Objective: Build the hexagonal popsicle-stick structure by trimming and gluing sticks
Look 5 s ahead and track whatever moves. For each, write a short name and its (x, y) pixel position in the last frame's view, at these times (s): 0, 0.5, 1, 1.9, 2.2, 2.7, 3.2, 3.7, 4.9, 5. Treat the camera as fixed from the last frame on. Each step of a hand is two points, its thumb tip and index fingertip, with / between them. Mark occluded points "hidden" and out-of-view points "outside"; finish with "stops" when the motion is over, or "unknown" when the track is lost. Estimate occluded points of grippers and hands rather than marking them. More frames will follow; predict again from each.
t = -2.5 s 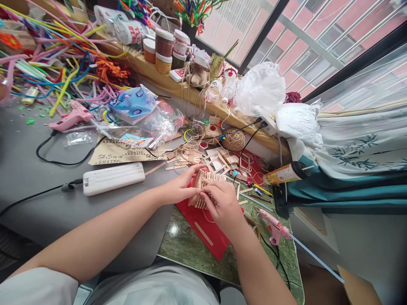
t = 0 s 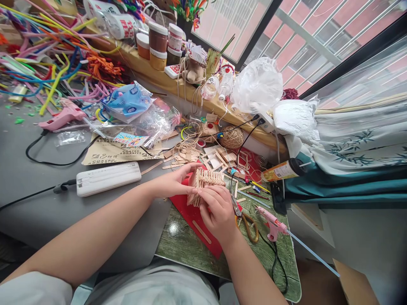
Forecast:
length of jute twine: (196, 192) (195, 192) (195, 182) (222, 208) (225, 209) (226, 211) (223, 207) (226, 212) (226, 208) (230, 208)
left hand: (198, 191)/(204, 166) (194, 193)/(204, 168) (187, 160)/(193, 163) (183, 156)/(182, 159) (184, 160)/(181, 156) (186, 158)/(182, 162) (188, 163)/(182, 163) (186, 156)/(175, 169) (195, 154)/(193, 150) (195, 157)/(193, 152)
right hand: (205, 202)/(196, 191) (209, 203)/(196, 194) (210, 205)/(198, 196) (248, 205)/(240, 209) (246, 200)/(242, 200) (244, 198)/(239, 203) (239, 200)/(235, 203) (248, 202)/(242, 207) (245, 211)/(244, 208) (252, 200)/(252, 198)

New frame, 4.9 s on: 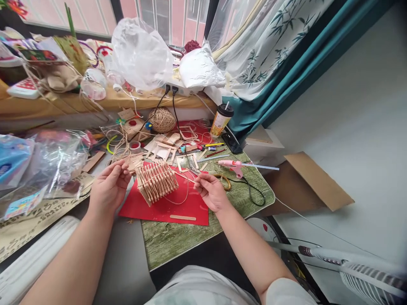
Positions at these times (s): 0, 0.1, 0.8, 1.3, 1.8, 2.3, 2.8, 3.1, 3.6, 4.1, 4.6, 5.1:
popsicle-stick basket structure: (156, 181) (158, 181) (157, 179) (163, 181) (160, 181) (170, 172) (154, 192) (151, 191) (152, 191) (150, 193) stops
length of jute twine: (185, 188) (187, 186) (186, 190) (188, 194) (188, 195) (193, 181) (173, 192) (172, 193) (167, 187) (169, 186) (171, 189) (174, 192)
left hand: (124, 166)/(123, 162) (126, 168)/(124, 164) (130, 174)/(128, 155) (181, 183)/(180, 147) (174, 186)/(170, 151) (169, 184)/(168, 147) (149, 212)/(143, 175) (143, 212)/(139, 176) (136, 209)/(139, 183) (136, 208)/(140, 185) (139, 215)/(137, 193) (139, 209)/(133, 206)
right hand: (200, 179)/(201, 176) (200, 167)/(201, 164) (189, 170)/(188, 160) (183, 174)/(178, 173) (182, 174)/(178, 173) (189, 168)/(187, 168) (179, 190)/(178, 191) (179, 190)/(178, 191) (178, 180)/(177, 179) (182, 178)/(181, 177) (186, 183)/(183, 182) (187, 185)/(185, 183)

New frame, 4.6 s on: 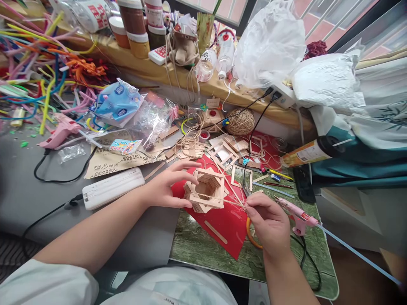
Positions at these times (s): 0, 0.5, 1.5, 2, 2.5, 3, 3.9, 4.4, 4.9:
popsicle-stick basket structure: (205, 190) (207, 190) (208, 190) (209, 190) (213, 196) (222, 196) (222, 193) (212, 194) (220, 202)
length of jute twine: (229, 202) (224, 202) (223, 207) (224, 205) (222, 205) (231, 207) (239, 204) (230, 206) (230, 208)
left hand: (190, 207)/(198, 185) (193, 201)/(191, 197) (191, 205)/(197, 193) (191, 193)/(197, 172) (210, 220)/(237, 183) (213, 204)/(240, 178) (216, 203)/(218, 166) (203, 208)/(211, 169) (220, 218)/(233, 184)
right hand: (248, 207)/(248, 205) (242, 205)/(243, 203) (233, 210)/(229, 209) (232, 210)/(228, 207) (228, 211)/(222, 209) (235, 210)/(230, 209) (245, 210)/(243, 207) (237, 211)/(234, 209) (235, 212)/(232, 209)

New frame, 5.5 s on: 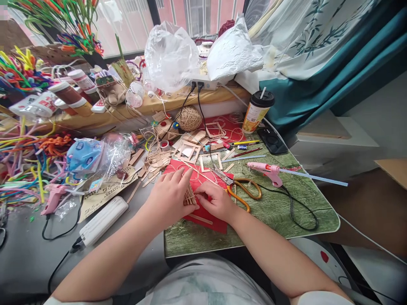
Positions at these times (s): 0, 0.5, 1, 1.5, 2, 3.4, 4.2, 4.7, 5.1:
popsicle-stick basket structure: (187, 195) (185, 187) (175, 182) (171, 183) (176, 183) (178, 181) (169, 177) (166, 175) (157, 180)
length of jute twine: (194, 194) (196, 190) (198, 181) (194, 183) (194, 185) (192, 185) (198, 176) (204, 175) (198, 178)
left hand: (197, 206)/(197, 171) (189, 204)/(183, 166) (166, 194)/(162, 161) (161, 193)/(160, 165) (157, 184)/(165, 163) (157, 176)/(165, 164) (161, 187)/(156, 161) (168, 189)/(154, 162) (167, 195)/(162, 162)
right hand: (199, 196)/(195, 196) (205, 193)/(200, 191) (210, 184)/(205, 182) (203, 186)/(200, 186) (200, 190)/(195, 188) (205, 201)/(196, 198) (227, 175)/(223, 177) (223, 170)/(222, 173) (225, 169)/(225, 171)

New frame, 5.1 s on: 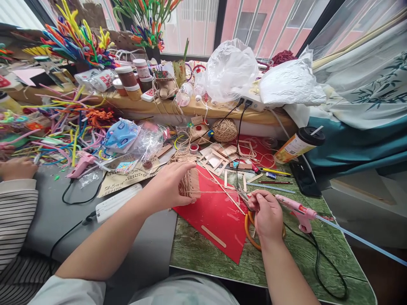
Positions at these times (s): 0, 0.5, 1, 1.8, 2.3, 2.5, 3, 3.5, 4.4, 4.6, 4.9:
popsicle-stick basket structure: (188, 183) (193, 183) (198, 185) (200, 182) (204, 181) (207, 182) (205, 181) (208, 191) (198, 183) stops
length of jute twine: (223, 192) (228, 195) (230, 192) (223, 188) (214, 194) (218, 198) (221, 192) (241, 189) (208, 190) (198, 198) (201, 193)
left hand: (194, 201)/(198, 166) (199, 200)/(204, 165) (198, 203)/(201, 164) (189, 179)/(189, 158) (189, 170)/(191, 161) (191, 171)/(194, 161) (193, 173)/(192, 161) (204, 199)/(204, 170) (200, 202)/(200, 168) (200, 202)/(202, 170) (201, 204)/(202, 171)
right hand: (257, 193)/(254, 195) (272, 198)/(270, 199) (258, 191)/(254, 192) (233, 201)/(228, 202) (221, 205)/(213, 206) (222, 206)/(213, 209) (232, 203)/(224, 205) (270, 188)/(265, 192) (215, 205)/(207, 191) (202, 200)/(199, 199) (207, 194)/(207, 197)

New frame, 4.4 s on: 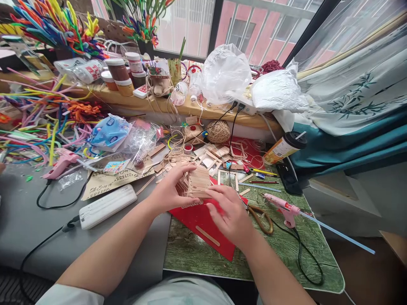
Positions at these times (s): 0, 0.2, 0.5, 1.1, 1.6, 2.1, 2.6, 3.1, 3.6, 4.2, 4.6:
length of jute twine: (205, 191) (195, 199) (198, 194) (201, 193) (208, 193) (210, 191) (210, 191) (209, 191) (210, 190) (208, 183) hidden
left hand: (196, 202)/(196, 169) (196, 203)/(199, 171) (197, 204)/(198, 171) (197, 202)/(196, 171) (191, 196)/(190, 166) (190, 195)/(186, 163) (191, 195)/(189, 164) (191, 194)/(188, 164) (190, 190)/(187, 163) (178, 168)/(181, 161) (175, 170)/(183, 167)
right hand: (211, 205)/(204, 191) (199, 201)/(196, 199) (204, 194)/(203, 198) (206, 196)/(204, 197) (217, 194)/(214, 194) (220, 193)/(217, 193) (220, 191)/(217, 192) (219, 191)/(216, 192) (218, 190)/(214, 192) (214, 199)/(208, 185) (203, 203)/(212, 180)

